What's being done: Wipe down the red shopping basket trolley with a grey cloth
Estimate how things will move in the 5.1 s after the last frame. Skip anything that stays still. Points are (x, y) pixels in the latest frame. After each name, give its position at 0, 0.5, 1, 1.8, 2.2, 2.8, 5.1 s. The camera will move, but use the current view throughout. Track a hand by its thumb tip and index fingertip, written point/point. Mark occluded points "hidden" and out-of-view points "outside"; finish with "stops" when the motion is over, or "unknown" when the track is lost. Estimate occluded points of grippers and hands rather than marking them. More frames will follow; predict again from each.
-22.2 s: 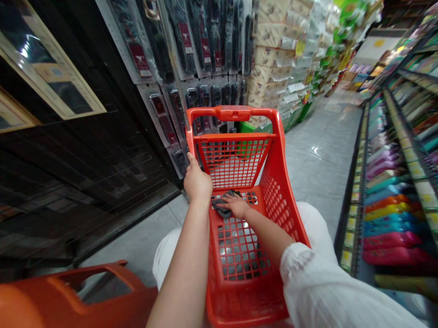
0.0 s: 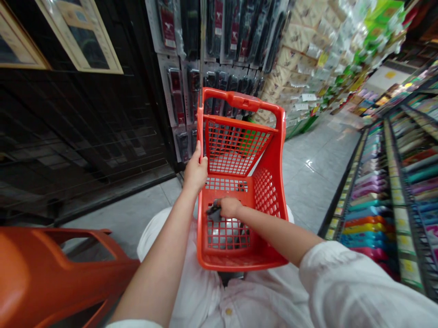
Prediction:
grey cloth: (215, 210) (255, 206) (258, 242) (265, 223) (273, 143) (270, 232) (256, 238)
right hand: (222, 216)/(217, 212) (257, 204)/(255, 204) (261, 240)/(260, 236) (269, 219)/(271, 221) (278, 151)/(271, 148) (280, 239)/(278, 241) (260, 237)/(256, 234)

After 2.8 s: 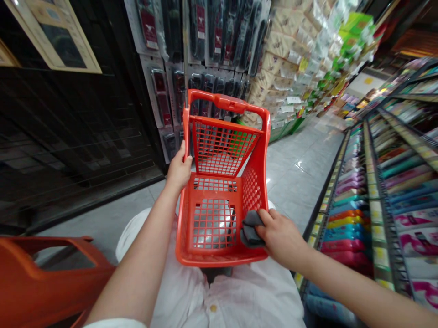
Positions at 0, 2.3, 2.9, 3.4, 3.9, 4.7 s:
red shopping basket trolley: hidden (222, 182) (218, 181) (220, 182) (231, 182) (228, 174)
grey cloth: (253, 229) (243, 236) (242, 223) (241, 200) (252, 199) (245, 212)
right hand: (261, 235)/(260, 237) (246, 236)/(242, 232) (247, 223)/(242, 219) (243, 204)/(241, 200) (259, 198)/(254, 196) (252, 211)/(249, 206)

